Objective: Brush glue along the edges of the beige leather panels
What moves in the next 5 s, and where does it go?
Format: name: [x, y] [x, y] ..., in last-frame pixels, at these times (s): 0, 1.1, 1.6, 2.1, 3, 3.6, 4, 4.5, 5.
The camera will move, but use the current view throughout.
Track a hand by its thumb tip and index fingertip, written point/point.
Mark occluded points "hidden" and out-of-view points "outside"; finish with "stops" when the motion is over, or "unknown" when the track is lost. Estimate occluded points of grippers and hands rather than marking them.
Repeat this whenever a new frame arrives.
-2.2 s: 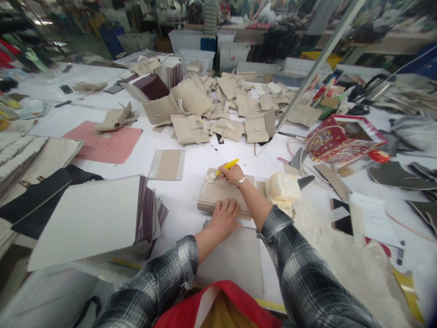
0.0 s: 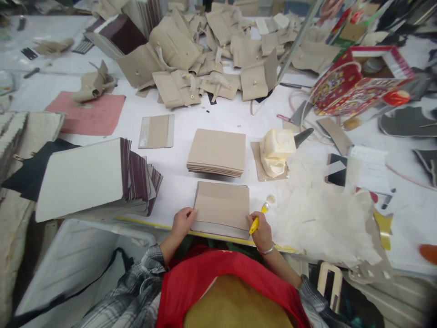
yellow-handled glue brush: [259, 217] [257, 213] [256, 213] [254, 212] [261, 197] [260, 193] [268, 200] [257, 197] [251, 189]
white translucent tape strip: hidden hidden hidden hidden hidden hidden [249, 199] [227, 195] [220, 189]
left hand: [196, 210]/[195, 217] [198, 211]/[193, 218] [198, 210]/[193, 217] [196, 210]/[189, 215] [219, 217]/[222, 206] [220, 216]/[222, 206] [244, 209]/[240, 194] [209, 193]/[209, 195] [203, 186]/[201, 192]
right hand: [249, 218]/[252, 217] [248, 217]/[248, 215] [246, 216]/[247, 214] [245, 216]/[248, 212] [257, 192]/[256, 194] [258, 198]/[253, 198] [256, 205]/[258, 199] [248, 201]/[250, 196] [242, 191]/[245, 187]

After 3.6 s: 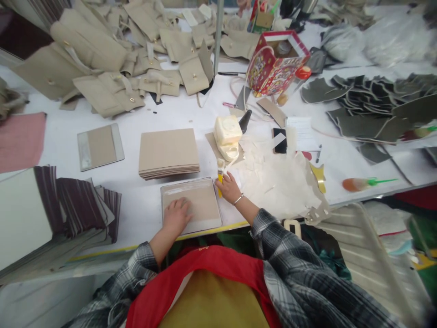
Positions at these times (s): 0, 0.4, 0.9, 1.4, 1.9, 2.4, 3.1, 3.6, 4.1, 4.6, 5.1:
yellow-handled glue brush: [221, 179] [223, 184] [215, 184] [211, 179] [211, 179] [204, 188] [202, 196] [221, 198] [218, 194] [248, 152] [237, 163]
grey panel with dark edges: [19, 216] [19, 216] [19, 216] [19, 216] [19, 216] [19, 216] outside [184, 211] [187, 206] stops
white translucent tape strip: hidden [205, 190] [187, 192] [181, 188] [184, 187] [183, 189] [183, 189] hidden hidden hidden hidden
left hand: [189, 214]/[189, 204] [205, 200]/[199, 187] [169, 195]/[171, 198] [164, 191]/[164, 197] [165, 191]/[165, 197] [183, 203]/[181, 190] [42, 259]/[42, 237] [202, 234]/[211, 225] [202, 232]/[207, 216] [202, 215]/[205, 204] [202, 215]/[204, 204]
right hand: [220, 185]/[216, 186] [214, 193]/[215, 186] [208, 191]/[210, 186] [203, 183]/[206, 179] [203, 183]/[206, 179] [200, 194]/[197, 188] [191, 204]/[190, 194] [212, 204]/[213, 200] [212, 199]/[212, 195] [243, 149]/[241, 151] [232, 164]/[233, 163]

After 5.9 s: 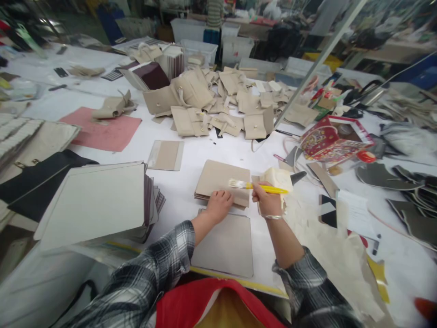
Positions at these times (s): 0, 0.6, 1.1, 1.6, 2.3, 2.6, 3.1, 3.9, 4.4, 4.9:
yellow-handled glue brush: [259, 187] [234, 162] [265, 198] [281, 222] [274, 253] [263, 246] [259, 243] [257, 240] [257, 238] [227, 224]
beige leather panel: [224, 180] [224, 180] [224, 180] [231, 177] [231, 241] [224, 239] [223, 236] [222, 236] [223, 235] [222, 239]
left hand: [231, 202]/[233, 196] [230, 202]/[231, 196] [231, 203]/[230, 195] [224, 195]/[221, 193] [200, 244]/[199, 245] [197, 244]/[195, 250] [197, 242]/[193, 250] [198, 242]/[194, 249] [196, 242]/[192, 246] [217, 251]/[219, 245]
right hand: [256, 185]/[254, 187] [233, 159]/[233, 162] [261, 193]/[259, 196] [277, 216]/[272, 210] [262, 250]/[265, 247] [253, 244]/[256, 243] [249, 240]/[252, 239] [250, 240]/[251, 237] [248, 239]/[252, 235] [227, 219]/[223, 220]

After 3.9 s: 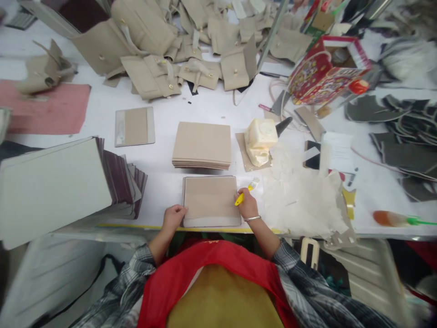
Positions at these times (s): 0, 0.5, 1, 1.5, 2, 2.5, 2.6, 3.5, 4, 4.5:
yellow-handled glue brush: [244, 194] [245, 192] [210, 185] [277, 197] [281, 217] [285, 215] [284, 212] [277, 198] [238, 200] [243, 187]
white translucent tape strip: hidden hidden hidden hidden hidden hidden hidden [258, 197] [223, 206] [214, 182]
left hand: [188, 207]/[186, 214] [186, 208]/[183, 212] [207, 211]/[209, 205] [207, 212]/[209, 205] [209, 211]/[209, 205] [210, 210]/[210, 203] [214, 208]/[215, 200] [247, 198]/[242, 201] [218, 206]/[220, 207] [197, 186]/[195, 188]
right hand: [238, 196]/[239, 193] [236, 195]/[240, 191] [209, 181]/[207, 182] [273, 192]/[270, 189] [274, 218]/[273, 215] [276, 212]/[279, 209] [273, 210]/[276, 206] [259, 202]/[267, 190] [224, 209]/[229, 197] [233, 186]/[237, 183]

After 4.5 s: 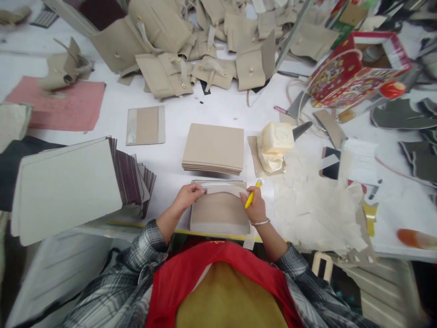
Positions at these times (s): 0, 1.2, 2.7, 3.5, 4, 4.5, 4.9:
yellow-handled glue brush: [253, 195] [269, 203] [250, 185] [280, 201] [263, 212] [267, 214] [263, 209]
grey panel with dark edges: [70, 187] [70, 187] [70, 187] [70, 187] [119, 218] [228, 209] [220, 206]
white translucent tape strip: [223, 189] [240, 209] [220, 187] [222, 189] [222, 189] hidden hidden
left hand: [205, 192]/[202, 193] [226, 197]/[226, 206] [202, 184]/[197, 189] [146, 211]/[125, 201] [149, 242]/[159, 227] [234, 238]/[242, 228] [219, 237]/[225, 223]
right hand: [243, 194]/[247, 191] [256, 214]/[260, 206] [240, 187]/[245, 183] [263, 198]/[270, 194] [248, 214]/[252, 206] [254, 218]/[256, 212] [253, 210]/[256, 203]

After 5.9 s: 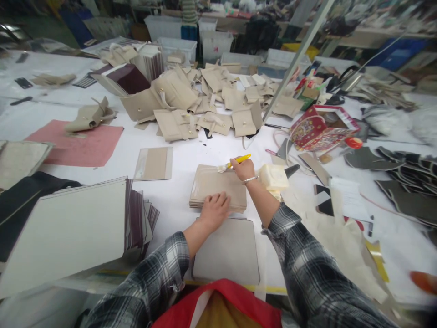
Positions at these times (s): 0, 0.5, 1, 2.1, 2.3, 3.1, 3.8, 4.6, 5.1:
yellow-handled glue brush: [234, 163] [264, 210] [207, 180] [286, 230] [271, 232] [267, 249] [261, 247] stops
beige leather panel: [218, 186] [218, 186] [218, 186] [220, 181] [230, 201] [228, 246] [225, 243] stops
left hand: [230, 212]/[230, 198] [229, 210]/[227, 202] [230, 209]/[228, 204] [217, 202]/[213, 197] [223, 227]/[210, 220] [199, 251]/[198, 256] stops
right hand: [231, 159]/[231, 163] [261, 202]/[258, 206] [204, 179]/[204, 181] [281, 223]/[277, 218] [260, 229]/[263, 226] [257, 250]/[260, 249] [253, 247]/[254, 245] stops

